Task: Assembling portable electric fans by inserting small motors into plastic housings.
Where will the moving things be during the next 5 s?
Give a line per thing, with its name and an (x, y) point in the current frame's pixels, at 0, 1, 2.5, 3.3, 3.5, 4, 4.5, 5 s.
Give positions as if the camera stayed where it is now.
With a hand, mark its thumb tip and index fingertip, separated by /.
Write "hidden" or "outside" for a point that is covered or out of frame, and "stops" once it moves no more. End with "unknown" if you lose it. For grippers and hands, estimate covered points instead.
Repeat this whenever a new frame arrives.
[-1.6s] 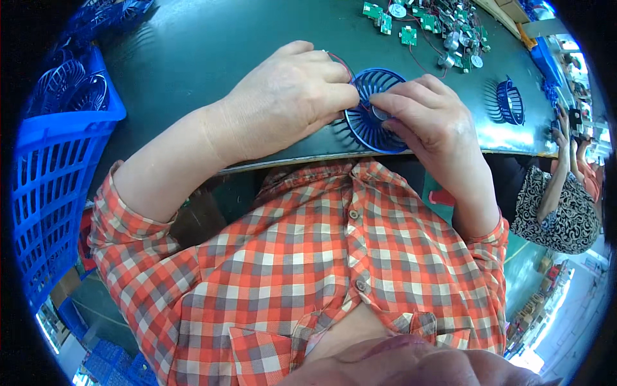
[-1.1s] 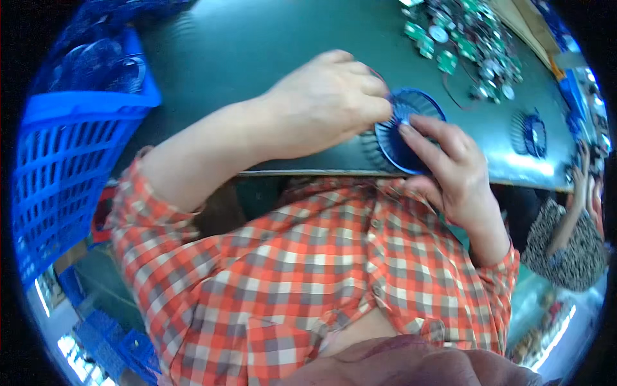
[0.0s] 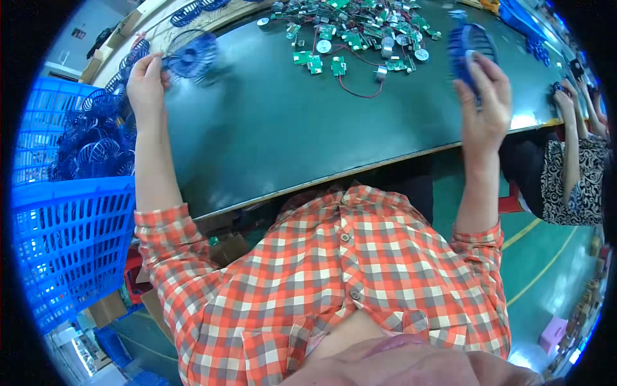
blue fan housing: (471, 60) (486, 74) (486, 74) (486, 74) (486, 74) hidden hidden hidden
blue fan housing: (192, 54) (289, 109) (328, 135) (338, 122) (425, 68) (486, 65) (504, 61) (504, 61)
blue fan housing: hidden (267, 44) (267, 44) (271, 46) (250, 58) (252, 73) (255, 92) (307, 107)
small motor wired to circuit board: (469, 56) (485, 76) (485, 76) (485, 76) (485, 76) hidden hidden hidden
small motor wired to circuit board: (381, 72) (389, 91) (326, 134) (336, 124) (428, 71) hidden hidden hidden
left hand: (155, 58)/(159, 56) (260, 120)/(275, 99) (299, 145)/(304, 134) (262, 66)/(267, 28) (247, 78)/(245, 38) (250, 78)/(266, 63) (227, 73)/(230, 65) (270, 120)/(267, 101)
right hand: (452, 81)/(462, 61) (402, 98)/(394, 80) (339, 145)/(325, 121) (344, 164)/(336, 133) (416, 112)/(426, 80) (476, 70)/(482, 60) (425, 74)/(423, 57) (339, 54)/(327, 45)

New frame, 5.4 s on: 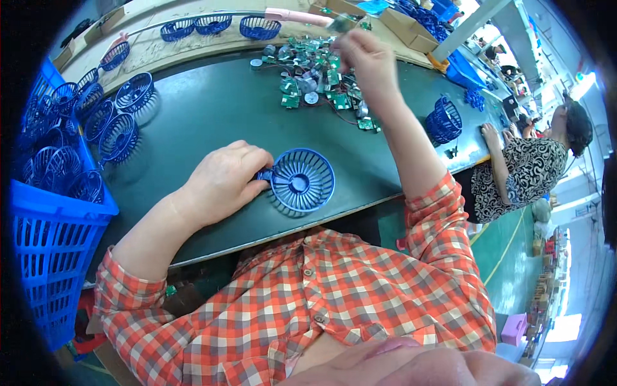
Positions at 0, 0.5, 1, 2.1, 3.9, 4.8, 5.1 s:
blue fan housing: (302, 179) (312, 225) (307, 228) (303, 190) (313, 186) (463, 128) (444, 108)
small motor wired to circuit board: (335, 77) (306, 175) (306, 168) (306, 189) (309, 186) (462, 135) hidden
left hand: (262, 184)/(265, 165) (270, 218)/(278, 204) (269, 217)/(276, 201) unknown
right hand: (338, 43)/(331, 49) (298, 121)/(299, 119) (313, 175)/(315, 160) (314, 197)/(302, 180) (315, 217)/(306, 192) (453, 147)/(463, 135) (435, 113)/(438, 108)

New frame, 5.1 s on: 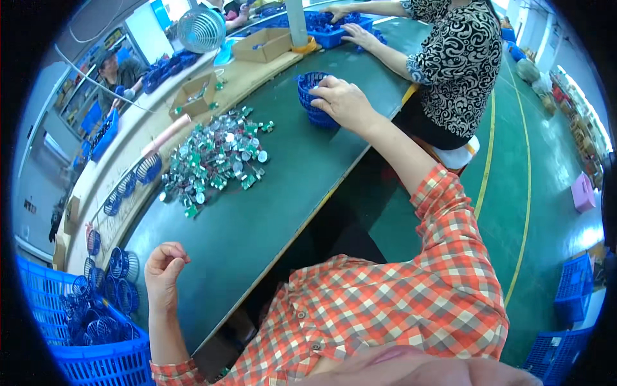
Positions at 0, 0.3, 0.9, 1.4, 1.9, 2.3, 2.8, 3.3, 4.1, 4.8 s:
blue fan housing: (321, 116) (327, 99) (340, 90) hidden hidden hidden hidden hidden hidden hidden
blue fan housing: (314, 92) (322, 76) hidden hidden hidden hidden hidden hidden hidden hidden
metal rake with pink handle: (145, 152) (145, 152) (145, 152) (147, 152) (110, 168) (69, 267) (81, 267) (89, 294) (140, 196) (143, 138)
pile of blue fan housings: (94, 318) (94, 318) (94, 318) (94, 318) (94, 318) (94, 318) (99, 298) (116, 298) (119, 289) (114, 279)
left hand: (183, 258)/(177, 261) (161, 243)/(164, 249) (194, 245)/(192, 243) (197, 239)/(198, 237) (192, 238)/(195, 236) (197, 232)/(198, 228) (197, 234)/(199, 229) (195, 237)/(196, 232) (225, 264)/(227, 259) (206, 254)/(203, 243)
right hand: (312, 103)/(313, 95) (315, 86)/(317, 80) (323, 66)/(315, 52) (187, 114)/(180, 110) (178, 125)/(172, 123) (91, 243)/(75, 239) (114, 197)/(105, 200) (103, 238)/(96, 243) (254, 118)/(233, 115) (203, 118)/(200, 111)

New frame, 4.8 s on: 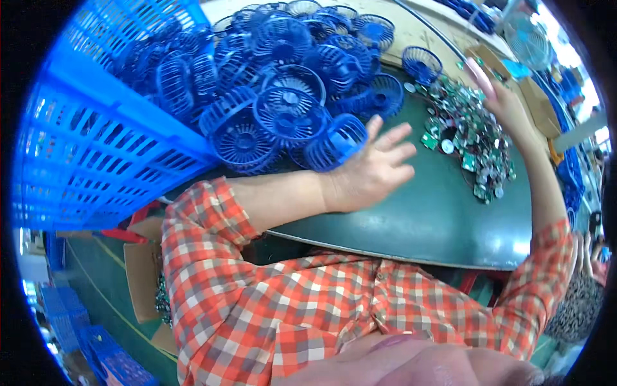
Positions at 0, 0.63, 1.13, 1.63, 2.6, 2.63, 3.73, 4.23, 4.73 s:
blue fan housing: hidden (386, 90) (431, 184) (422, 195) (425, 210) stops
metal rake with pink handle: (434, 32) (459, 63) stops
tangled motors with circuit boards: hidden hidden (493, 158) (521, 138) (530, 160) (533, 158) (529, 158) (523, 158) (549, 166)
left hand: (391, 181)/(403, 174) (359, 100)/(364, 75) (398, 209)/(422, 208) (388, 216)/(420, 187) (384, 202)/(406, 194) (384, 202)/(405, 195) (386, 204)/(405, 198) (381, 199)/(405, 197) (382, 200)/(405, 197)
right hand: (488, 99)/(488, 89) (502, 191)/(502, 185) (498, 161)/(499, 154) (525, 138)/(523, 137) (546, 162)/(544, 162) (546, 159)/(545, 160) (534, 156)/(533, 158) (529, 154)/(529, 155) (562, 160)/(560, 155)

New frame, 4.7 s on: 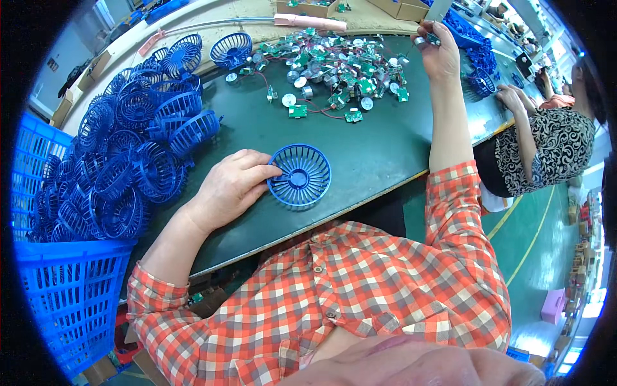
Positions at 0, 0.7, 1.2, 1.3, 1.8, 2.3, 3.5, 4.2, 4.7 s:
blue fan housing: (299, 176) (286, 141) (293, 143) stops
tangled motors with circuit boards: (426, 41) (318, 107) (329, 100) (329, 99) (328, 92) (316, 82) (327, 83) (375, 72) (385, 65)
left hand: (261, 188)/(276, 172) (258, 159)/(267, 136) (321, 100)/(308, 84) (326, 100)/(311, 84) (321, 93)/(316, 75) (298, 64)/(307, 66) (284, 33)/(309, 36) (283, 30)/(301, 35) (290, 45)/(290, 41)
right hand: (435, 26)/(430, 23) (307, 86)/(306, 84) (318, 74)/(320, 75) (320, 72)/(323, 73) (328, 67)/(328, 67) (321, 68)/(322, 69) (315, 79)/(308, 75) (385, 33)/(378, 33) (394, 32)/(390, 30)

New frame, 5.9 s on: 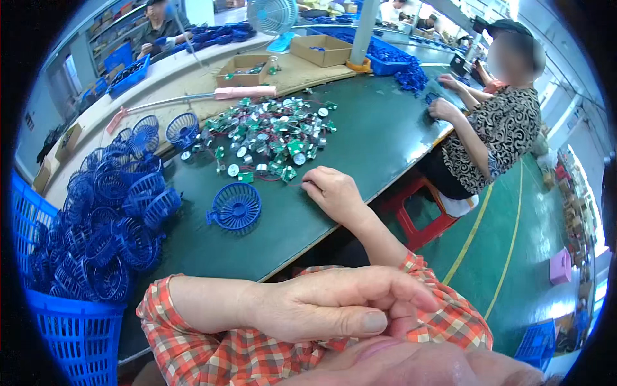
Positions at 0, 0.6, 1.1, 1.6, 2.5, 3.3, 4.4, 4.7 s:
blue fan housing: (236, 206) (236, 206) (236, 206) (241, 209) (239, 203) (259, 224) (269, 237) (261, 234)
small motor wired to circuit board: (308, 183) (327, 198) (329, 200) (325, 203) (319, 197) (327, 194) (322, 198) (324, 202)
left hand: (384, 327)/(428, 301) (354, 351)/(395, 340) (219, 255)/(223, 209) (237, 238)/(230, 206) (235, 230)/(226, 206) (259, 253)/(249, 226) (239, 258)/(248, 244) (236, 260)/(242, 245)
right hand: (305, 185)/(308, 180) (314, 205)/(316, 188) (321, 209)/(321, 194) (320, 211)/(323, 199) (316, 203)/(318, 194) (324, 203)/(326, 190) (317, 206)/(322, 193) (319, 212)/(322, 196)

